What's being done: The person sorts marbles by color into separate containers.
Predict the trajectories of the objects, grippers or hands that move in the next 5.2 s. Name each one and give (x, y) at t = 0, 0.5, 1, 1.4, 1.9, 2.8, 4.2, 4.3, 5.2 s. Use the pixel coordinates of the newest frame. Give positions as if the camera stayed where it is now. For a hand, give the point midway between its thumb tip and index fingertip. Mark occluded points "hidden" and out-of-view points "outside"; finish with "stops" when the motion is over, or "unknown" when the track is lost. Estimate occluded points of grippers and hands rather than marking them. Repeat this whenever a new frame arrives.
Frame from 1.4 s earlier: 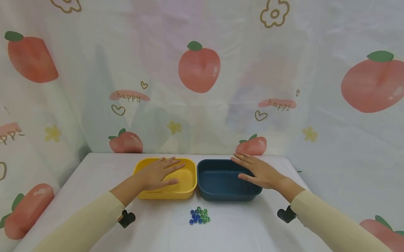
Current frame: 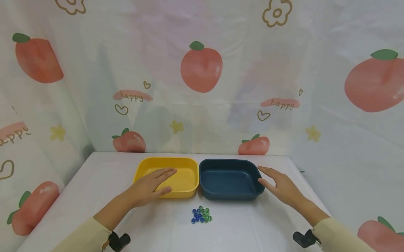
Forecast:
left hand: (182, 180) (180, 183) (181, 187) (182, 190) (182, 194) (186, 196) (191, 201) (192, 202) (197, 203)
right hand: (265, 173) (269, 174) (271, 177) (270, 178) (270, 179) (269, 181) stops

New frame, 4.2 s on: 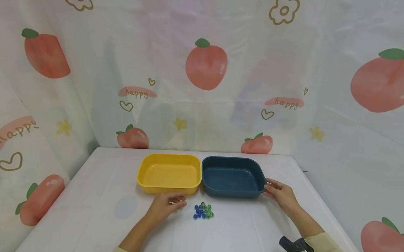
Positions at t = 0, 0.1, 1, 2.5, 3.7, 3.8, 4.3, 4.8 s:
blue glass marble: (196, 207) (196, 207) (196, 207) (196, 206) (197, 205) (197, 204) (200, 201) (205, 197)
left hand: (194, 198) (195, 198) (200, 200) (204, 206) (204, 205) (204, 204) (206, 202) (211, 198)

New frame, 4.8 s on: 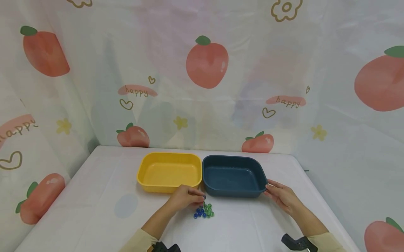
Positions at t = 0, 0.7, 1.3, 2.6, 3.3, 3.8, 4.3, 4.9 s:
blue glass marble: (205, 197) (204, 187) (205, 181) (223, 180) stops
left hand: (212, 197) (211, 186) (212, 179) (212, 182) (202, 199) (199, 210) (203, 213) (204, 216)

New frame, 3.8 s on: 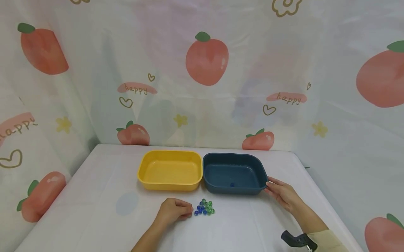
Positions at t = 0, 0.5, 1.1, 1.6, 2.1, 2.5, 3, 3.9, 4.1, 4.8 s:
blue glass marble: (196, 213) (196, 213) (197, 211) (196, 210) (195, 209) (196, 207) (202, 199) (201, 185) (200, 182) (203, 176)
left hand: (200, 208) (203, 211) (204, 213) (203, 213) (202, 210) (203, 208) (208, 201) (207, 185) (206, 182) (210, 177)

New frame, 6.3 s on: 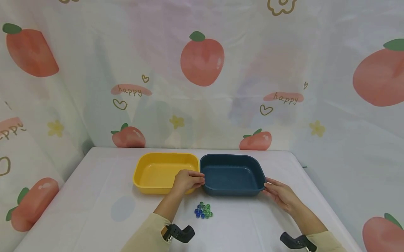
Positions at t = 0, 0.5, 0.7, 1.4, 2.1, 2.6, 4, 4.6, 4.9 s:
blue glass marble: (196, 211) (196, 211) (196, 211) (196, 211) (196, 211) (196, 211) (196, 208) (197, 205) (199, 203)
left hand: (211, 176) (209, 177) (208, 178) (206, 189) (201, 201) (203, 207) (204, 208) (204, 205) (206, 203)

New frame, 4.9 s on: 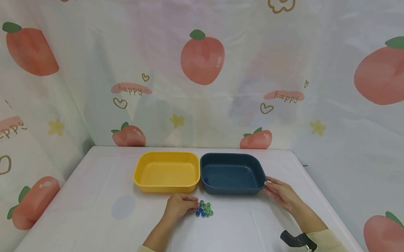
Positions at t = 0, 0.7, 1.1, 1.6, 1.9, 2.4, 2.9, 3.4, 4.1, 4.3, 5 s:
blue glass marble: (199, 202) (203, 193) (203, 183) (204, 178) (205, 176) (205, 177) (230, 182) stops
left hand: (206, 202) (210, 190) (210, 184) (211, 178) (211, 176) (211, 176) (211, 177) (209, 181) (205, 196) (205, 198) (208, 203)

